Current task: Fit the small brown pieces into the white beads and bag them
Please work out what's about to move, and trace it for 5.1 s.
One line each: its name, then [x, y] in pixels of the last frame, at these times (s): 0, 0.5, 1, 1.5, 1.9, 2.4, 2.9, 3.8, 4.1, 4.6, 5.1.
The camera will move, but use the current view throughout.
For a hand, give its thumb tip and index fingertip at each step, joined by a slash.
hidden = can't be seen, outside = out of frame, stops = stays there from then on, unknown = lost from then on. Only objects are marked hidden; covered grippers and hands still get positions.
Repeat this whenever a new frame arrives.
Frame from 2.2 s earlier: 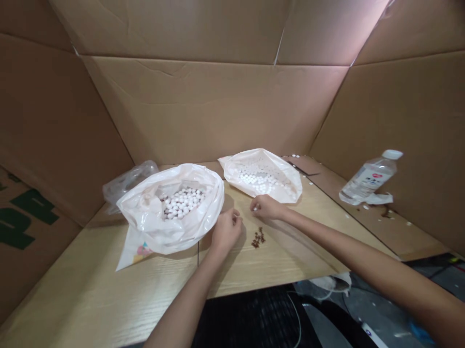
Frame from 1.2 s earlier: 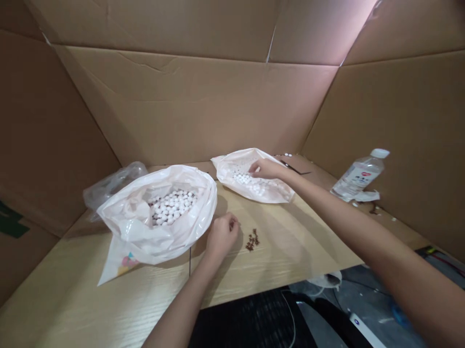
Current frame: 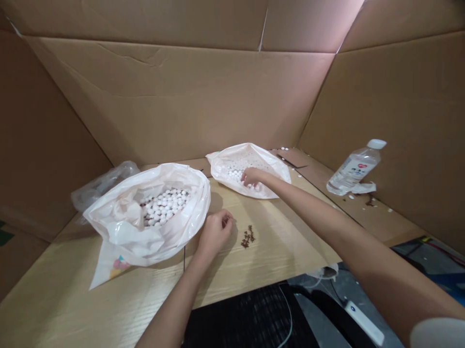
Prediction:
bunch of white beads: hidden hidden hidden hidden hidden hidden hidden [245, 178] [246, 197] [252, 206] [247, 217]
left hand: [229, 220]/[233, 222] [229, 220]/[233, 223] [229, 220]/[233, 222] [228, 220]/[233, 221] [228, 221]/[233, 223] [228, 221]/[233, 222] [228, 221]/[233, 223] [231, 223]/[236, 225] [243, 231]/[250, 232] [247, 223]/[250, 225] [242, 215]/[243, 216]
right hand: [243, 186]/[242, 183] [243, 186]/[244, 184] [248, 189]/[242, 185] [251, 187]/[240, 186] [251, 187]/[241, 186] [252, 187]/[241, 185] [252, 187]/[241, 185] [246, 183]/[242, 180] [247, 199]/[241, 194] [257, 209]/[245, 204] [250, 222]/[241, 215]

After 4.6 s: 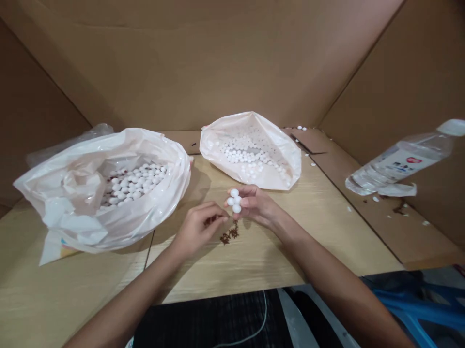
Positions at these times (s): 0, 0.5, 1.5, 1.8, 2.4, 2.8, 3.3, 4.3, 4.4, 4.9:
bunch of white beads: [235, 200] [226, 213] [225, 215] [225, 213] [225, 213] [225, 213] [225, 212] [231, 199] stops
left hand: [228, 218]/[231, 221] [219, 210]/[220, 212] [223, 211]/[221, 214] [223, 211]/[223, 203] [224, 212]/[229, 202] [225, 211]/[228, 204] [223, 208]/[226, 197] [231, 229]/[237, 233] [231, 227]/[235, 230] [224, 214]/[220, 208]
right hand: [239, 205]/[227, 196] [228, 221]/[218, 209] [227, 226]/[214, 210] [227, 225]/[215, 209] [226, 224]/[215, 212] [225, 225]/[215, 213] [225, 218]/[215, 209] [231, 197]/[224, 192] stops

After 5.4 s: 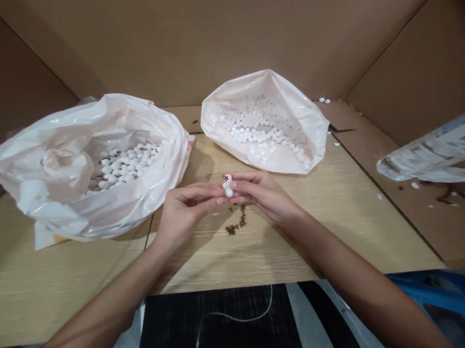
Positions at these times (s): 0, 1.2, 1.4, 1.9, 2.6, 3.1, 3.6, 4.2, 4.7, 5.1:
bunch of white beads: [227, 185] [226, 183] [226, 183] [225, 183] [224, 183] [223, 184] [236, 174] [232, 185] [227, 191] [226, 191]
small brown piece: hidden hidden hidden hidden hidden hidden [235, 204] [223, 197] [220, 193] hidden
left hand: [226, 200]/[225, 192] [223, 199]/[227, 198] [226, 199]/[226, 195] [224, 199]/[227, 196] [222, 199]/[227, 195] [223, 198]/[223, 192] [229, 209]/[234, 208] [221, 195]/[220, 193] [220, 195]/[219, 194] [221, 194]/[222, 191]
right hand: [226, 185]/[221, 178] [225, 186]/[219, 174] [224, 186]/[219, 175] [223, 189]/[218, 177] [221, 189]/[219, 176] [221, 188]/[219, 175] [234, 174]/[231, 169] [232, 183]/[225, 179] [228, 192]/[220, 182] [226, 193]/[219, 181]

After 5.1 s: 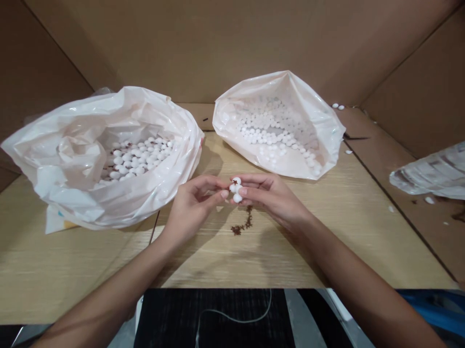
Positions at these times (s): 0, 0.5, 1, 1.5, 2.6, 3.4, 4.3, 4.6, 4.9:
bunch of white beads: [236, 189] [236, 190] [235, 192] [234, 194] [241, 189] [244, 182] [250, 176] [246, 184] [241, 189]
small brown piece: hidden hidden hidden hidden hidden hidden [243, 197] [240, 188] [234, 187]
left hand: [231, 192]/[232, 190] [231, 194]/[237, 184] [234, 195]/[236, 187] [233, 197]/[235, 190] [229, 194]/[226, 186] [228, 198]/[226, 195] [242, 204]/[247, 209] [237, 196]/[240, 198] [234, 191]/[235, 192]
right hand: [237, 192]/[229, 180] [236, 195]/[229, 180] [236, 198]/[226, 181] [234, 201]/[224, 182] [240, 190]/[231, 177] [243, 180]/[237, 172] [248, 174]/[243, 169] [241, 180]/[238, 177] [236, 183]/[230, 185]

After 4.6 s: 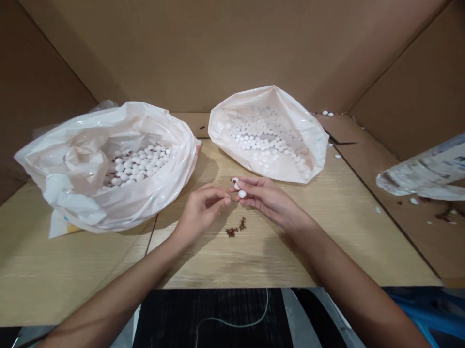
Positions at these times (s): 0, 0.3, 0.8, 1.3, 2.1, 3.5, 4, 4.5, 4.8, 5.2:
bunch of white beads: [239, 189] [234, 194] [234, 198] [236, 200] [238, 210] [152, 159] [131, 156] hidden hidden hidden
left hand: [231, 200]/[234, 202] [227, 196]/[229, 196] [230, 201]/[233, 201] [230, 202]/[235, 198] [232, 207]/[237, 205] [133, 158]/[150, 147] [122, 156]/[141, 152] [96, 158]/[93, 145] [129, 172]/[137, 161] [204, 200]/[215, 199]
right hand: [234, 185]/[231, 182] [230, 188]/[225, 190] [228, 191]/[224, 192] [228, 197]/[226, 194] [229, 205]/[226, 203] [132, 168]/[145, 144] [102, 155]/[122, 142] [102, 130]/[92, 124] [136, 115]/[133, 118] [254, 137]/[255, 136]

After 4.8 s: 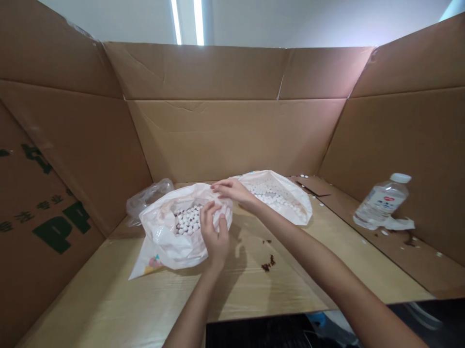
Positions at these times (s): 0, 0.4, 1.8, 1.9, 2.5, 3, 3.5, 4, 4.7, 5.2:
bunch of white beads: hidden hidden hidden hidden hidden [270, 192] [271, 205] [273, 209] [270, 220] [266, 223]
left hand: [220, 215]/[223, 210] [252, 234]/[258, 232] [250, 232]/[257, 232] [251, 232]/[257, 232] [252, 235]/[258, 238] [262, 238]/[268, 238] [265, 241]/[272, 239] [275, 242]/[278, 242] [258, 222]/[256, 222] [263, 223]/[261, 224]
right hand: [214, 188]/[210, 189] [267, 195]/[267, 194] [263, 200]/[263, 198] [263, 200]/[263, 198] [264, 199]/[265, 199] [268, 194]/[265, 192] [270, 202]/[269, 200] [272, 205]/[269, 203] [271, 217]/[263, 216] [267, 222]/[259, 219]

